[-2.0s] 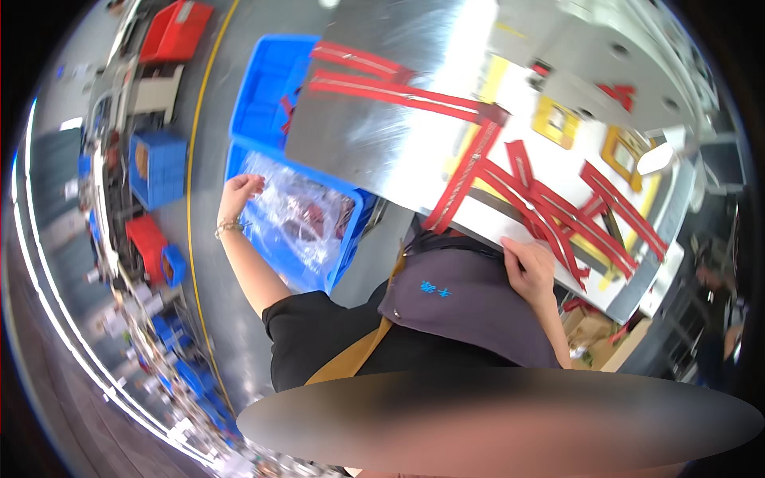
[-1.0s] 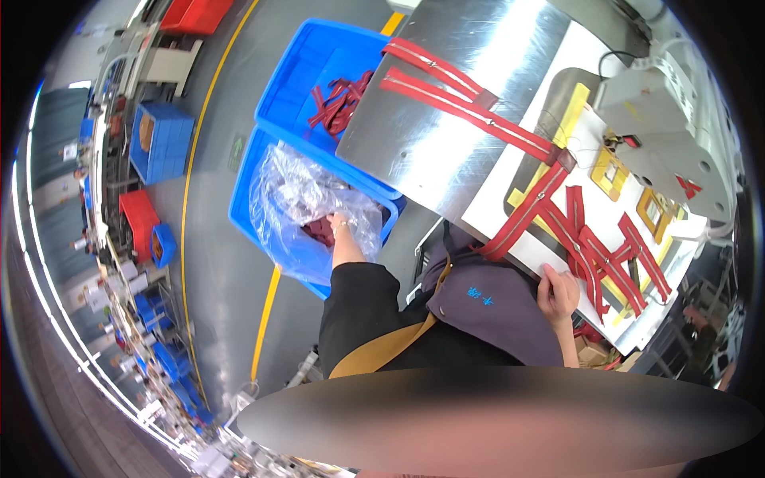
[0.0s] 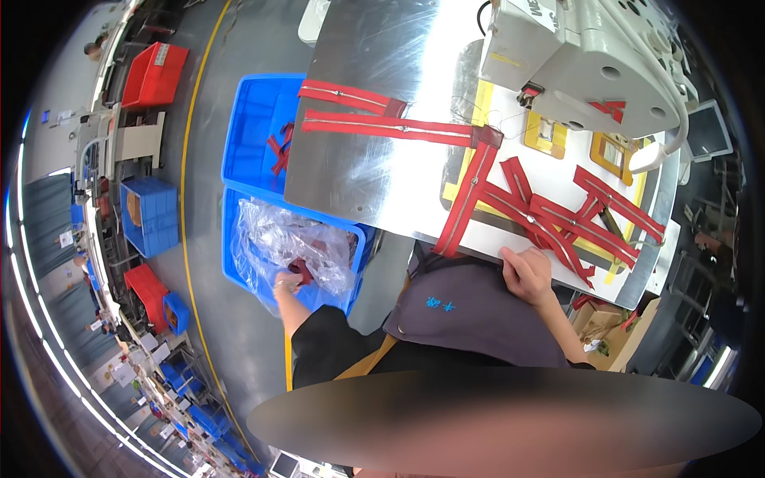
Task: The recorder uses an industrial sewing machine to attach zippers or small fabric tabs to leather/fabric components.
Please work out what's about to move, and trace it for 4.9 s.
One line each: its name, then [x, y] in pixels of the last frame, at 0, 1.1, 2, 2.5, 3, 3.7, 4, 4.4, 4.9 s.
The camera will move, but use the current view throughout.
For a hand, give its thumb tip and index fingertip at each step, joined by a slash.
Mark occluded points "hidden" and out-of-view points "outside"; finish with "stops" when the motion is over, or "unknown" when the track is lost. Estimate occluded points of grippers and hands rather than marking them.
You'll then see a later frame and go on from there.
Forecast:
dark red folded leather tab: [300, 272] [542, 218] [537, 206] [534, 193] stops
red rectangular leather tab: [302, 275] [553, 187] stops
left hand: [305, 268]/[301, 271] [530, 232]/[537, 216] [535, 222]/[534, 212] [534, 201]/[522, 199] [535, 197]/[523, 193] [536, 195]/[523, 195] [539, 195]/[521, 199] [531, 189]/[518, 197] [535, 194]/[514, 199]
right hand: [509, 257]/[507, 248] [545, 223]/[544, 219] [540, 214]/[538, 214] [537, 209]/[540, 200] [540, 204]/[540, 206] [548, 205]/[546, 206] stops

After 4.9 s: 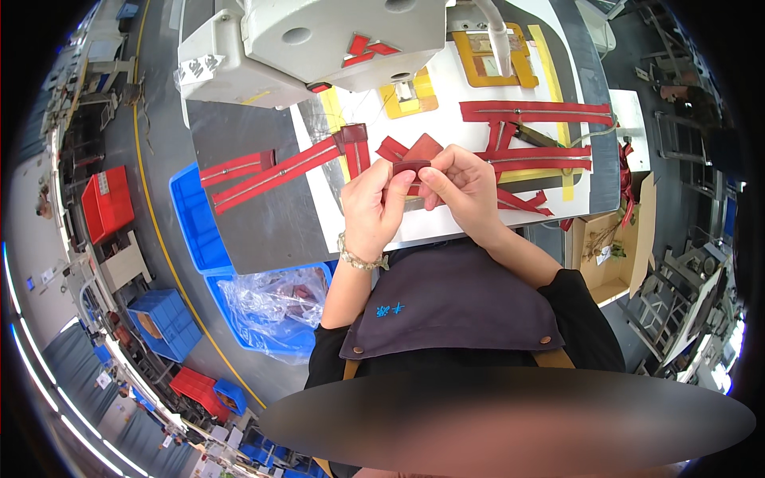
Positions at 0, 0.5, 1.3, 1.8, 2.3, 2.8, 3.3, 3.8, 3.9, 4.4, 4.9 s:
dark red folded leather tab: [410, 168] [406, 166] [405, 91] stops
red zipper with leather end tab: [282, 172] [282, 172] [282, 172] [282, 172] [282, 172] [282, 172] [266, 182] [267, 180] [257, 180] [245, 163] [245, 163]
red zipper with leather end tab: [357, 161] [357, 161] [357, 161] [357, 161] [357, 161] [357, 161] [355, 186] [341, 208] [319, 211] [248, 169] [248, 169]
left hand: [407, 170]/[391, 188] [397, 165]/[383, 178] [400, 122]/[401, 100] [393, 119]/[400, 101] [385, 128]/[401, 105] [374, 124]/[384, 100] [350, 115]/[352, 103] [321, 160]/[325, 120] [302, 152]/[312, 114] [317, 154]/[336, 128] [398, 171]/[415, 163]
right hand: [423, 171]/[426, 177] [414, 173]/[423, 177] [404, 87]/[417, 98] [415, 96]/[430, 99] [447, 109]/[421, 94] [438, 106]/[414, 96] [442, 108]/[418, 98] [434, 104]/[423, 96] [429, 104]/[422, 99] [489, 141]/[487, 134] [497, 171]/[497, 154]

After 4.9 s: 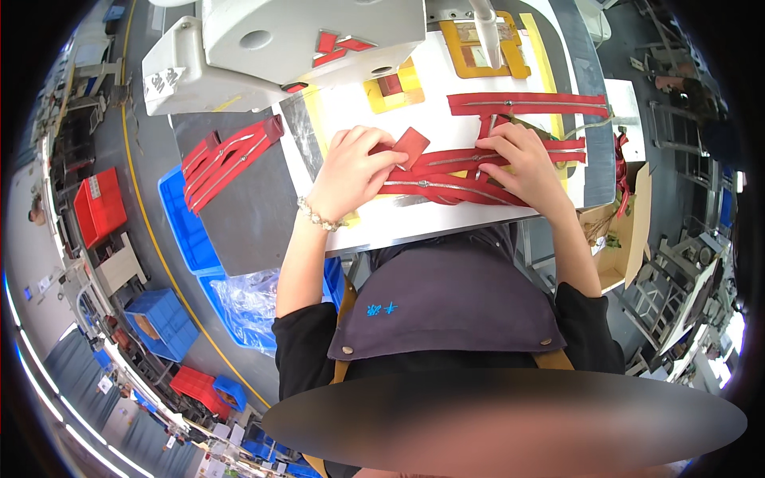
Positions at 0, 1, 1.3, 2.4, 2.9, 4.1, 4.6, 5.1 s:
plain red zipper: [504, 154] [505, 71] [504, 71] [501, 58] [528, 53] hidden hidden [506, 63]
left hand: [385, 167]/[403, 158] [414, 155]/[418, 139] [451, 133]/[431, 90] [437, 149]/[431, 118] [441, 166]/[438, 132] [435, 159]/[427, 124] [437, 159]/[428, 129] [428, 161]/[426, 134]
right hand: [487, 165]/[488, 148] [447, 61]/[452, 61] [446, 56]/[455, 58] [455, 90]/[436, 79] [471, 98]/[442, 74] [469, 106]/[443, 82] [468, 104]/[446, 85] [458, 107]/[438, 83]

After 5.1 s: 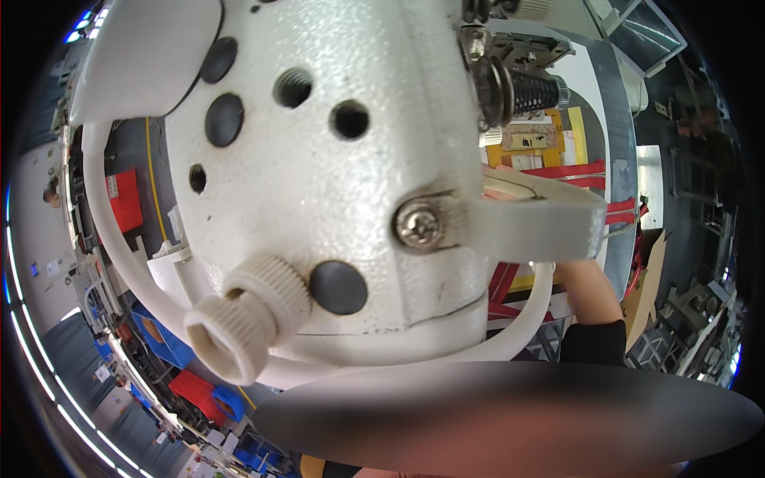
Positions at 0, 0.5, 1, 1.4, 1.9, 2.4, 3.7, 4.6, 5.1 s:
plain red zipper: [544, 177] hidden hidden hidden [572, 178] hidden [525, 180] [532, 185] [529, 186]
left hand: [449, 264]/[451, 239] [444, 271]/[456, 251] [451, 259]/[449, 236] [454, 257]/[454, 233] [449, 255]/[453, 231] [453, 250]/[451, 230] [410, 218]/[416, 196] [411, 217]/[421, 201] [410, 219]/[429, 195]

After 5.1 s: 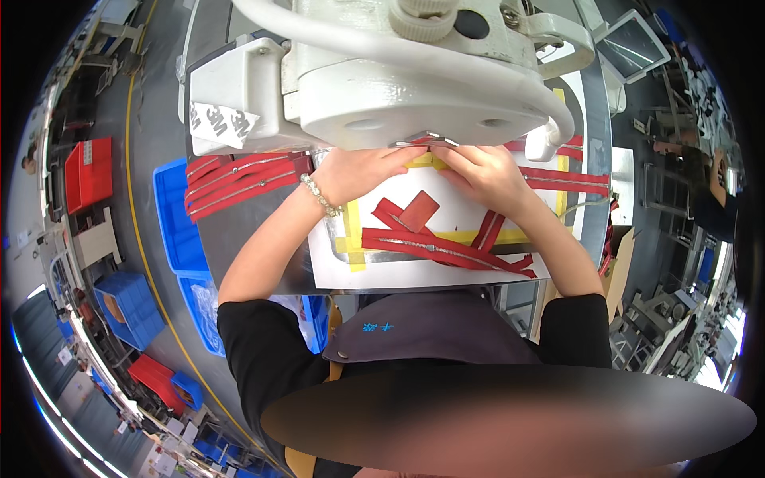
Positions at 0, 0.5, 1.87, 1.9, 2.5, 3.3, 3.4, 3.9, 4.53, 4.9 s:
plain red zipper: [519, 145] [509, 138] [506, 138] [507, 139] [505, 135] [505, 133] [507, 134] stops
left hand: [402, 170]/[424, 147] [372, 161]/[384, 141] [405, 170]/[414, 146] [405, 170]/[413, 146] [331, 144]/[331, 135] [396, 162]/[408, 137] stops
right hand: [448, 173]/[440, 152] [435, 164]/[430, 142] [438, 167]/[434, 152] [437, 167]/[433, 152] [437, 164]/[423, 139] [442, 158]/[432, 146] [443, 158]/[433, 147] [441, 164]/[433, 152] stops

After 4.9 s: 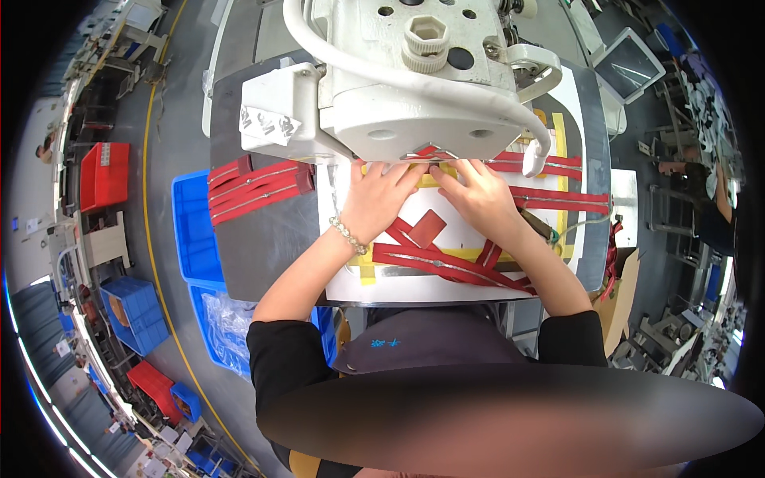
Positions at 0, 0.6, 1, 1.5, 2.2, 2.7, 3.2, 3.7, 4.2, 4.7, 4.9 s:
plain red zipper: [508, 163] [508, 162] [509, 163] [507, 161] [508, 159] [508, 159] [509, 158] [510, 158] [512, 152] [507, 148] [507, 147]
left hand: [408, 189]/[421, 166] [410, 189]/[423, 165] [410, 189]/[421, 166] [410, 188]/[420, 161] [408, 188]/[420, 163] [410, 186]/[422, 162] [408, 185]/[421, 159] [402, 184]/[411, 159] [398, 168]/[397, 148] [400, 171]/[401, 149] [407, 176]/[398, 153]

